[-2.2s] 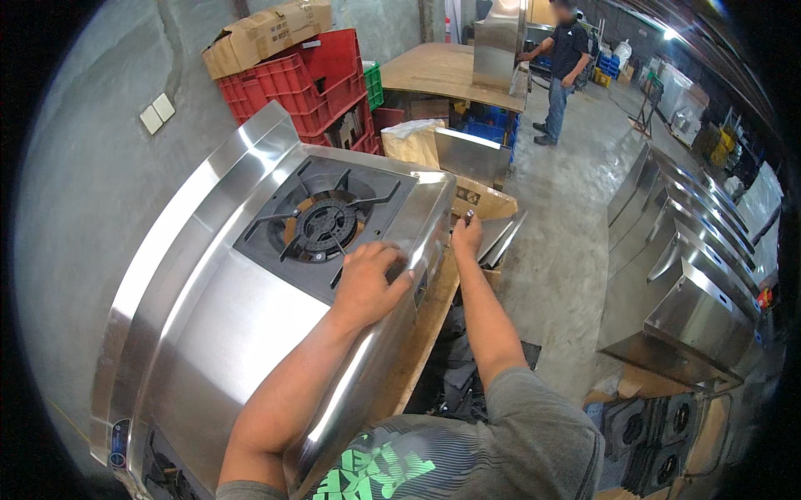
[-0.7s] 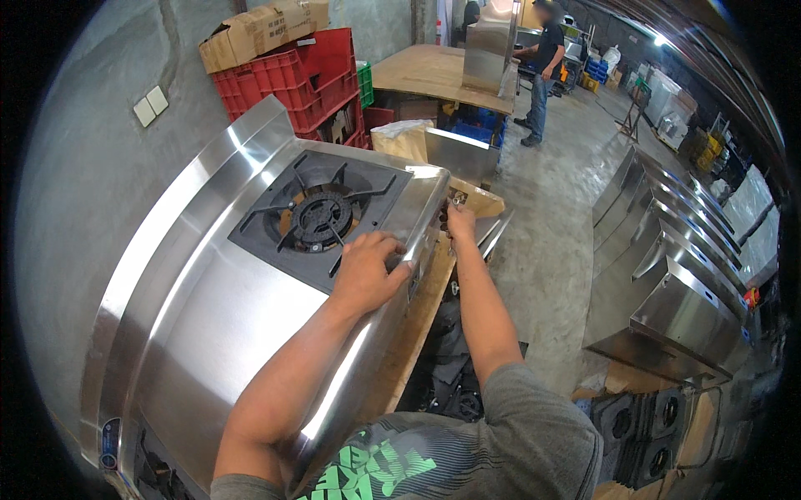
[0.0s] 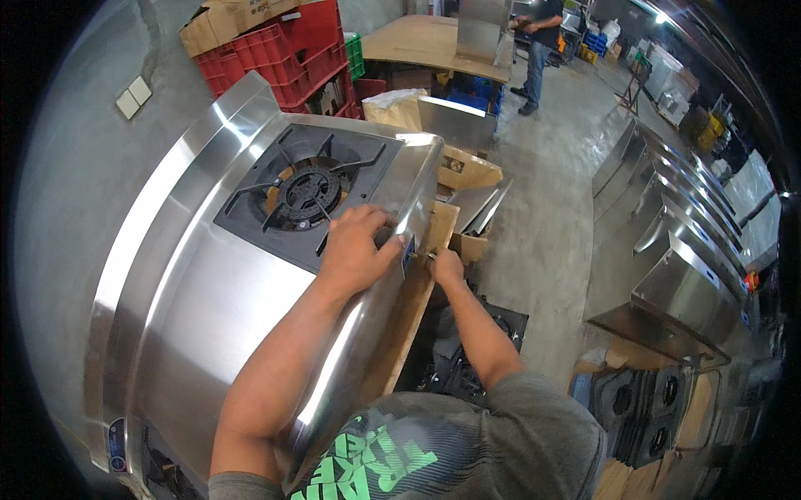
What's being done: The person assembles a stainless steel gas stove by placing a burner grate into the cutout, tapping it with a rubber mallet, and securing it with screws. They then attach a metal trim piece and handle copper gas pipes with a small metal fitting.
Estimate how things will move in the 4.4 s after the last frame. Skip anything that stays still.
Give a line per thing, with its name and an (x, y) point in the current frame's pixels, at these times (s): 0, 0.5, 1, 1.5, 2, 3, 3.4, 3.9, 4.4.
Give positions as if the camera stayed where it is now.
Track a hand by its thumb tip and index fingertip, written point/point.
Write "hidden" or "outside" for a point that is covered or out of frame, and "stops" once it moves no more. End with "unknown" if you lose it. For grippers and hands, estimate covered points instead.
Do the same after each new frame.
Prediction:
small steel wrench: (429, 255) (468, 175) (454, 171) (453, 173) (463, 204) (447, 216) (447, 211) (447, 213) (446, 221)
right hand: (432, 262)/(434, 260) (462, 171)/(464, 176) (444, 171)/(446, 178) (444, 181)/(448, 184) (454, 200)/(457, 205) (441, 208)/(441, 212) stops

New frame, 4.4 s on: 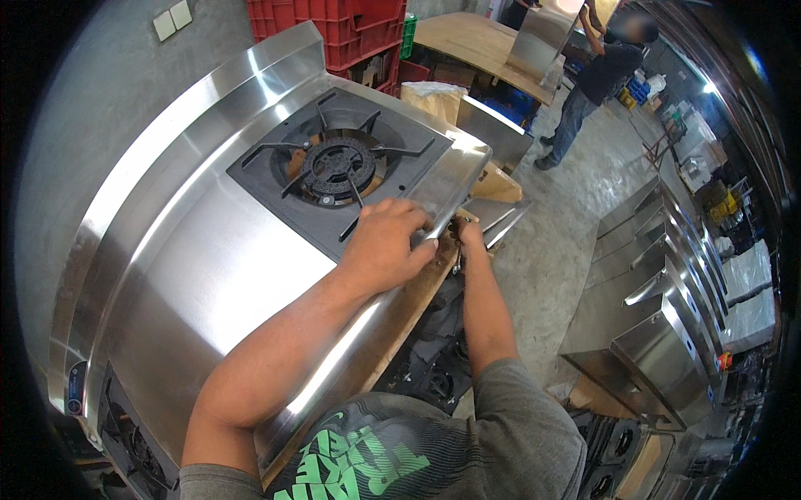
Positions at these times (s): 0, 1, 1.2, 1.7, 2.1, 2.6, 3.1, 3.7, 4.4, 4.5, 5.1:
small steel wrench: (458, 226) (439, 259) (417, 302) outside outside hidden hidden hidden outside stops
left hand: (430, 244)/(425, 224) (432, 244)/(424, 221) (427, 300)/(425, 272) outside outside outside outside outside outside stops
right hand: (453, 214)/(453, 214) (433, 264)/(440, 255) (428, 289)/(426, 271) (309, 498)/(299, 483) outside outside outside outside outside outside outside

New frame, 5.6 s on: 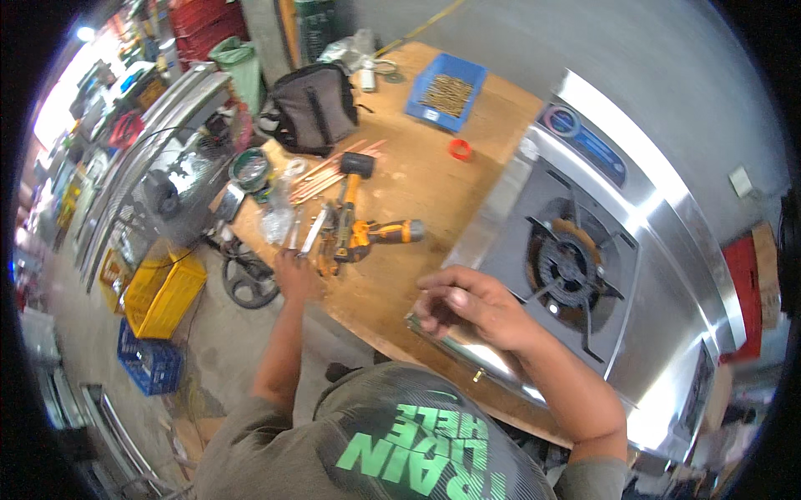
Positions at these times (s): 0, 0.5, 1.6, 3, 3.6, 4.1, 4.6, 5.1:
long stainless steel front panel: hidden hidden (482, 423) (556, 452) (566, 457) (576, 457) (574, 450) (576, 442)
left hand: (300, 258)/(295, 254) (338, 275)/(333, 261) (380, 364)/(411, 359) (337, 345)/(362, 342) (340, 349)/(362, 350) (333, 346)/(356, 348) (328, 332)/(351, 332) (342, 331)/(365, 329)
right hand: (445, 292)/(415, 287) (430, 283)/(406, 284) (400, 311)/(398, 292) (566, 464)/(584, 455) (563, 465)/(580, 456) (569, 461)/(587, 451) (572, 460)/(591, 450) (570, 450)/(588, 443)

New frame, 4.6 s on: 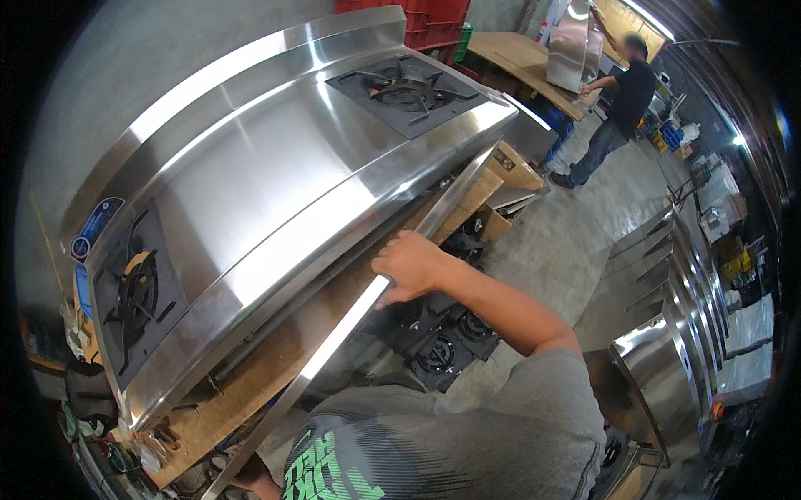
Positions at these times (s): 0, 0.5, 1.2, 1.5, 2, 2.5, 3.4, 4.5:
long stainless steel front panel: (360, 306) (352, 298) (368, 303) (352, 292) (375, 311) (372, 283) (376, 366) (403, 294)
left hand: (225, 465)/(232, 447) (223, 455)/(228, 437) (215, 451)/(221, 435) (206, 453)/(211, 437) (197, 453)/(202, 435) (170, 454)/(173, 433) (181, 482)/(183, 460) (186, 363)/(198, 303)
right hand: (382, 307)/(390, 273) (370, 304)/(382, 271) (379, 314)/(385, 280) (370, 300)/(381, 266) (391, 319)/(396, 289) (426, 255)/(445, 212) (417, 352)/(438, 318) (479, 309)/(483, 296)

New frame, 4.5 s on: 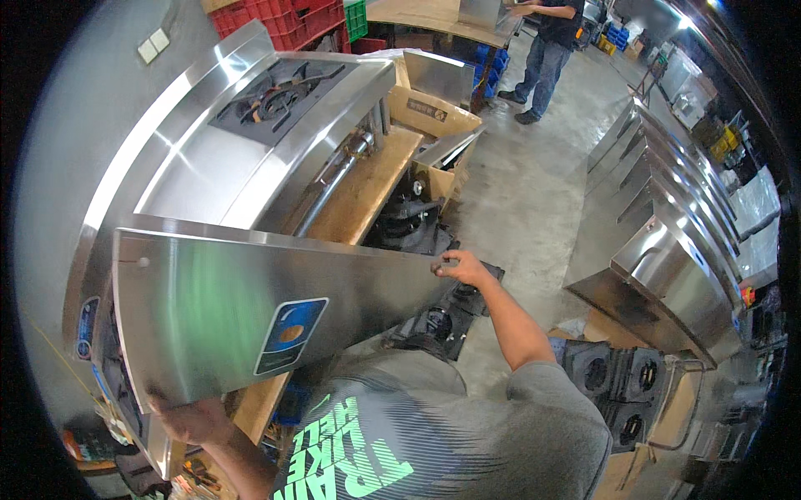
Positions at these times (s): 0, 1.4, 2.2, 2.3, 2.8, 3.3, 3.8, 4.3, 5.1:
long stainless steel front panel: (294, 300) outside (437, 13) (437, 14) (437, 42) (375, 7) (313, 17) stops
stainless steel two-burner gas stove: (188, 194) (188, 194) (188, 194) (188, 194) (188, 194) (188, 194) (188, 194) (146, 273) (154, 277)
left hand: (150, 409)/(144, 362) (333, 391)/(331, 395) (345, 444)/(349, 448) (344, 441)/(349, 445) (304, 440)/(309, 440) (265, 375)/(260, 383) (256, 462)/(255, 462) (175, 438)/(183, 426) (191, 426)/(199, 417)

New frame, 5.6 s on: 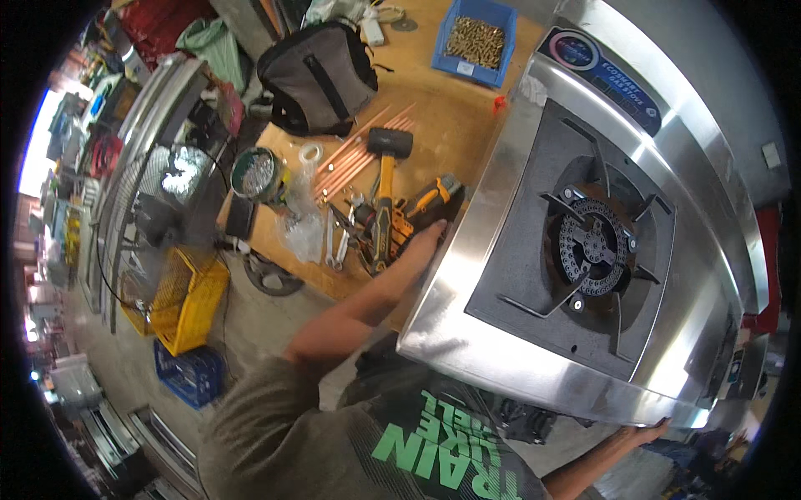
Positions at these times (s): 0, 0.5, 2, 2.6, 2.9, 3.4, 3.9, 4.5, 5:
left hand: (443, 231)/(456, 239) (443, 217)/(463, 225) (315, 264)/(317, 260) (286, 223)/(288, 219) (273, 202)/(274, 199) (271, 173)/(266, 164) (274, 173)/(268, 167) (272, 174)/(267, 167) (363, 177)/(360, 163)
right hand: (665, 422)/(663, 408) (669, 400)/(665, 383) (463, 416)/(449, 393) (409, 393)/(403, 369) (408, 367)/(404, 354) (407, 375)/(407, 362) (390, 380)/(397, 369) (444, 427)/(462, 387) (561, 312)/(577, 293)

